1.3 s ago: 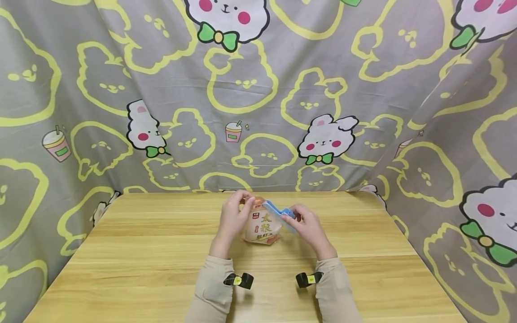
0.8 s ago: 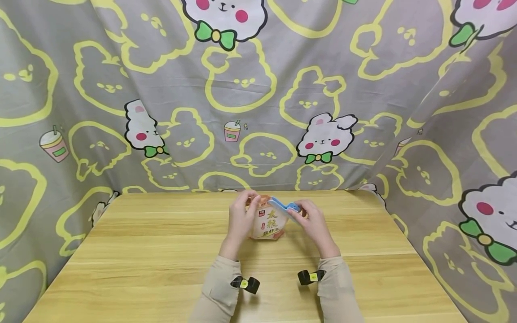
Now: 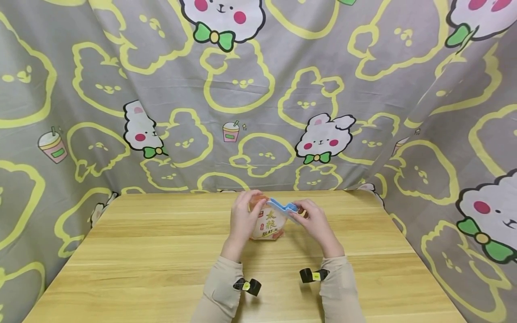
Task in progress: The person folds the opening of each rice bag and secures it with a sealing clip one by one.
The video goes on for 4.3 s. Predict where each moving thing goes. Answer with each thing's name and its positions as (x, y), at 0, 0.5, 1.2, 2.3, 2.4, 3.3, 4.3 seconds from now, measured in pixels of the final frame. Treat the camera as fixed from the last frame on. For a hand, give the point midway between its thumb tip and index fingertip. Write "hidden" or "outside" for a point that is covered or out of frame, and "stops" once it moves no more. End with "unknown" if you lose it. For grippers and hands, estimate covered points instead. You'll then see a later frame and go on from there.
blue sealing clip: (284, 209) (284, 212) (290, 217) (295, 223) (294, 222) (290, 220) (286, 216)
right hand: (291, 211) (291, 215) (299, 221) (301, 226) (301, 226) (297, 223) (293, 220)

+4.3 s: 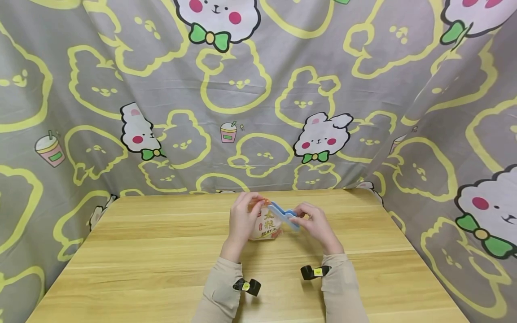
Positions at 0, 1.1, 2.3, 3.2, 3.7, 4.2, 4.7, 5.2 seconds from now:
blue sealing clip: (284, 215) (282, 213) (280, 211) (280, 211) (279, 211) (277, 210) (276, 209) (277, 203)
left hand: (263, 201) (264, 201) (263, 200) (254, 200) stops
right hand: (292, 219) (289, 218) (289, 214) (288, 212) (287, 213) (285, 212) (285, 209) (286, 203)

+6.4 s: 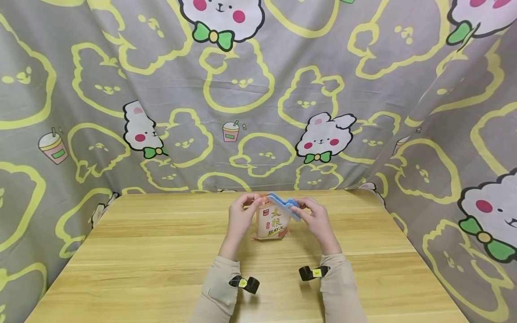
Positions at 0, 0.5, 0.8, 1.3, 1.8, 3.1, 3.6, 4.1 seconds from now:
blue sealing clip: (284, 206) (283, 207) (283, 207) (282, 207) (281, 207) (278, 203) (273, 202) (271, 201)

